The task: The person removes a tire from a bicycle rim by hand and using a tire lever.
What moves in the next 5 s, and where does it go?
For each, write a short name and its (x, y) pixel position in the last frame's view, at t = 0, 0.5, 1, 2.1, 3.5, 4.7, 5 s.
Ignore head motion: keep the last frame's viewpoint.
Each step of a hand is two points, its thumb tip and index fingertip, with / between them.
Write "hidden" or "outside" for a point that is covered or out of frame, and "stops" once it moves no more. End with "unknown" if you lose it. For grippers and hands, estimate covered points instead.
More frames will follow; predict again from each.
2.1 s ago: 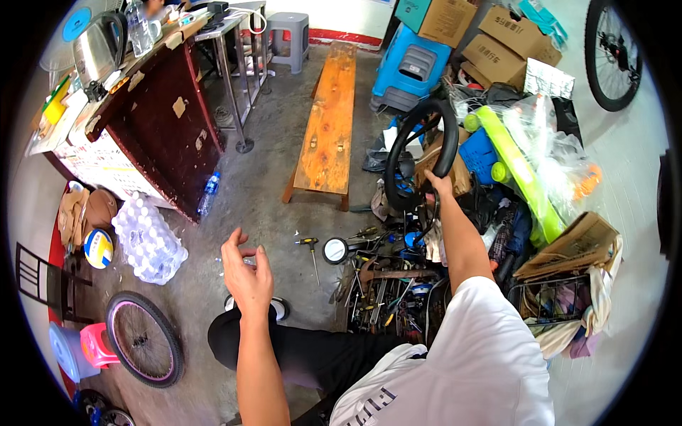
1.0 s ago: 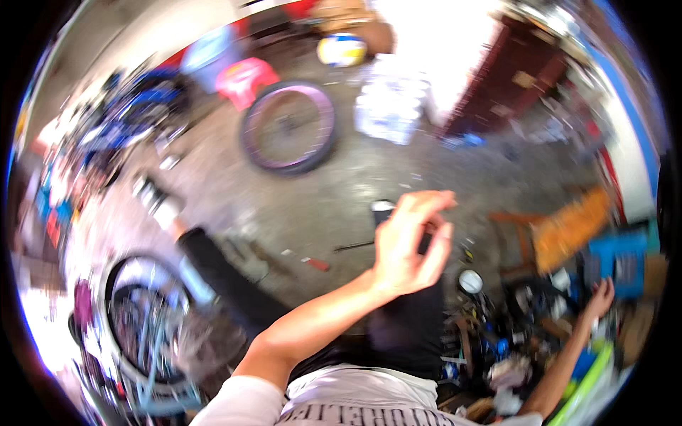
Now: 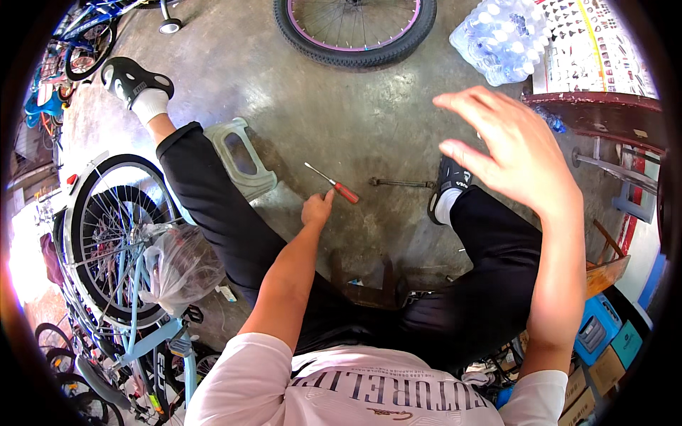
bicycle wheel with purple rim and black tire: (355, 13) (355, 13) (355, 13) (353, 3) (395, 40) (419, 61) (426, 65)
red-handled screwdriver: (334, 184) (339, 165) (350, 138) hidden (331, 158) (389, 54) (415, 43)
dark metal socket wrench: (401, 182) (401, 182) (404, 183) hidden (303, 155) stops
left hand: (333, 193)/(322, 199) (340, 179)/(327, 178) (379, 192)/(375, 181) (351, 76)/(355, 48) (335, 183)/(325, 161) (351, 97)/(363, 54) (357, 74)/(383, 39)
right hand: (453, 142)/(453, 105) (467, 162)/(466, 119) (483, 163)/(485, 122) (473, 197)/(469, 143) (457, 64)/(485, 26) (455, 51)/(471, 11) (458, 59)/(469, 23)

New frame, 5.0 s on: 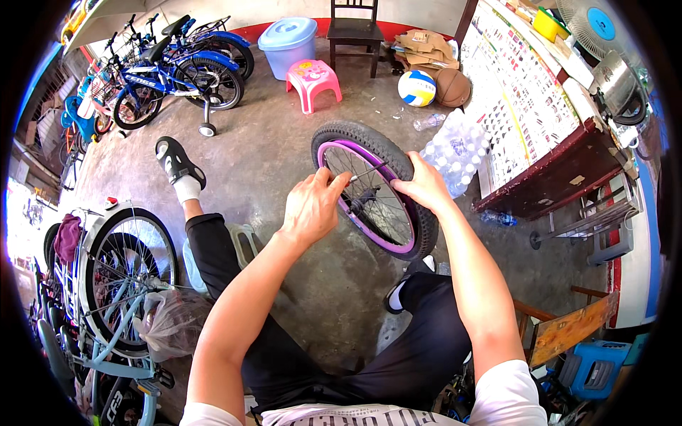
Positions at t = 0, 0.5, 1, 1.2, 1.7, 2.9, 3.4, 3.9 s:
bicycle wheel with purple rim and black tire: (374, 191) (370, 194) (362, 201) (356, 204) (364, 205) (372, 209) (352, 210) (366, 215)
red-handled screwdriver: (356, 177) (353, 178) (350, 192) (344, 196) (347, 187) (324, 189) (330, 200) (311, 190)
left hand: (333, 195)/(347, 176) (343, 191)/(338, 183) (344, 203)/(338, 198) (340, 206)/(333, 200) (345, 195)/(335, 194) (325, 198)/(309, 198) (333, 206)/(316, 209) (315, 198)/(298, 194)
right hand: (394, 185)/(405, 160) (398, 188)/(400, 166) (396, 198)/(394, 178) (388, 195)/(390, 178) (390, 193)/(391, 182) (382, 209)/(388, 183) (363, 189)/(386, 170) (386, 188)/(399, 170)

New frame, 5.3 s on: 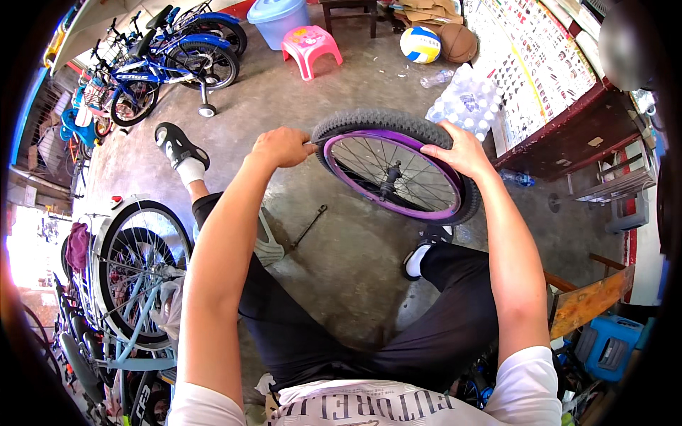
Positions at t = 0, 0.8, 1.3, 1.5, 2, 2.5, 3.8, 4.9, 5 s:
bicycle wheel with purple rim and black tire: (394, 169) (400, 164) (401, 165) (404, 165) (399, 162) (408, 170) (411, 164) (352, 157) (355, 157)
red-handled screwdriver: (312, 143) (342, 154) (327, 140) (330, 145) (350, 156) (337, 148) (355, 166) (304, 163) (312, 162)
left hand: (315, 147)/(303, 145) (350, 161)/(342, 172) (332, 146)/(318, 148) (339, 152)/(326, 153) (364, 161)/(354, 171) (347, 154)/(333, 155) (368, 176)/(368, 188) (335, 171)/(325, 175) (344, 172)/(333, 175)
right hand: (422, 150)/(436, 129) (430, 149)/(446, 130) (436, 151)/(449, 130) (437, 149)/(454, 125) (415, 140)/(426, 108) (419, 150)/(435, 119) (417, 144)/(421, 107) (398, 158)/(398, 102) (383, 151)/(379, 99)

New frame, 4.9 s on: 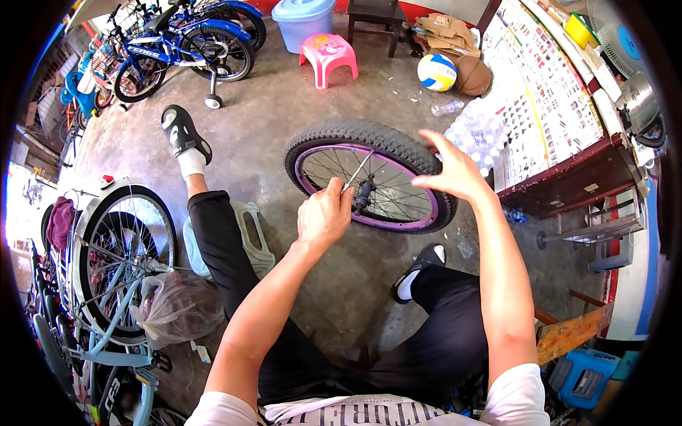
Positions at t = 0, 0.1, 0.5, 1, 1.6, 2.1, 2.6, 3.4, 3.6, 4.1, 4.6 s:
bicycle wheel with purple rim and black tire: (370, 178) (374, 178) (381, 178) (384, 184) (387, 180) (382, 179) (381, 181) (390, 197) (378, 197) (395, 170) (397, 182)
red-handled screwdriver: (348, 183) (360, 184) (313, 189) (312, 144) (329, 162) (369, 199) (316, 286) (328, 273) stops
left hand: (352, 190)/(340, 191) (361, 192)/(348, 193) (303, 197)/(294, 194) (303, 148)/(295, 154) (324, 171)/(321, 176) (375, 203)/(374, 211) (320, 261)/(309, 257) (372, 204)/(342, 184) (389, 209)/(343, 191) (384, 179)/(380, 162) (351, 177)/(345, 142)
right hand: (415, 185)/(423, 131) (402, 176)/(407, 124) (411, 163)/(422, 132) (416, 173)/(426, 141) (427, 172)/(438, 141) (422, 170)/(433, 138) (421, 171)/(431, 139) (444, 162)/(454, 133) (405, 173)/(415, 158) (424, 177)/(420, 140) (421, 182)/(420, 148)

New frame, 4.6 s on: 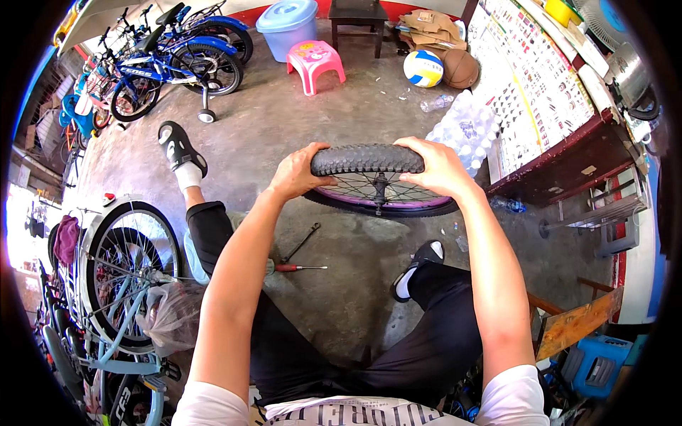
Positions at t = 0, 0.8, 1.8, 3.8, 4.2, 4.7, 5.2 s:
bicycle wheel with purple rim and black tire: (379, 181) (385, 192) (373, 186) (394, 201) (382, 185) (366, 189) (373, 187)
left hand: (335, 180)/(326, 147) (345, 196)/(340, 175) (337, 171)/(334, 151) (333, 219)/(313, 191) (326, 174)/(320, 153) (359, 173)/(367, 149) (318, 179)/(293, 147)
right hand: (402, 180)/(398, 146) (384, 201)/(391, 166) (442, 204)/(448, 175) (396, 201)/(401, 174) (439, 183)/(446, 157) (389, 190)/(394, 150) (418, 184)/(425, 156)

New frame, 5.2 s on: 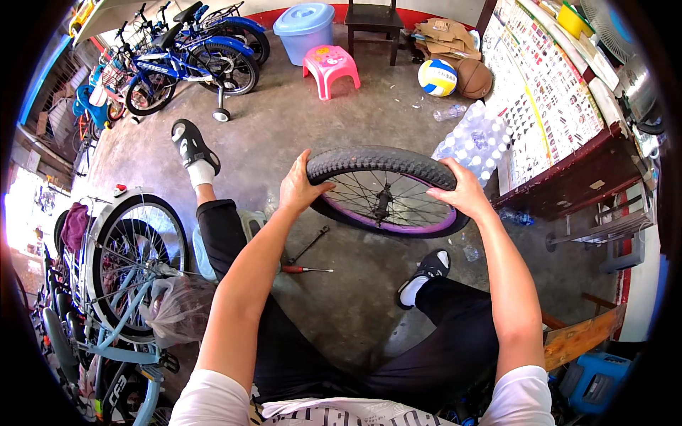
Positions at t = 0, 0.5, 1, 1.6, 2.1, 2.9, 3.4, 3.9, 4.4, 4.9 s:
bicycle wheel with purple rim and black tire: (385, 193) (402, 194) (408, 204) (420, 196) (368, 186) (371, 193) (385, 192) (407, 202) (405, 198) (387, 171)
left hand: (331, 182)/(308, 149) (349, 188)/(341, 170) (362, 205)/(364, 184) (367, 194)/(350, 173) (376, 176)/(375, 153) (381, 184)/(385, 126) (320, 180)/(315, 156) (373, 213)/(370, 193) (373, 205)/(365, 182) (376, 224)/(348, 207)
right hand: (429, 193)/(437, 165) (453, 194)/(464, 167) (423, 196)/(441, 168) (448, 191)/(465, 163) (408, 192)/(422, 171) (399, 192)/(415, 165) (440, 201)/(452, 172) (419, 197)/(428, 162) (444, 182)/(442, 151) (423, 142)/(414, 109)

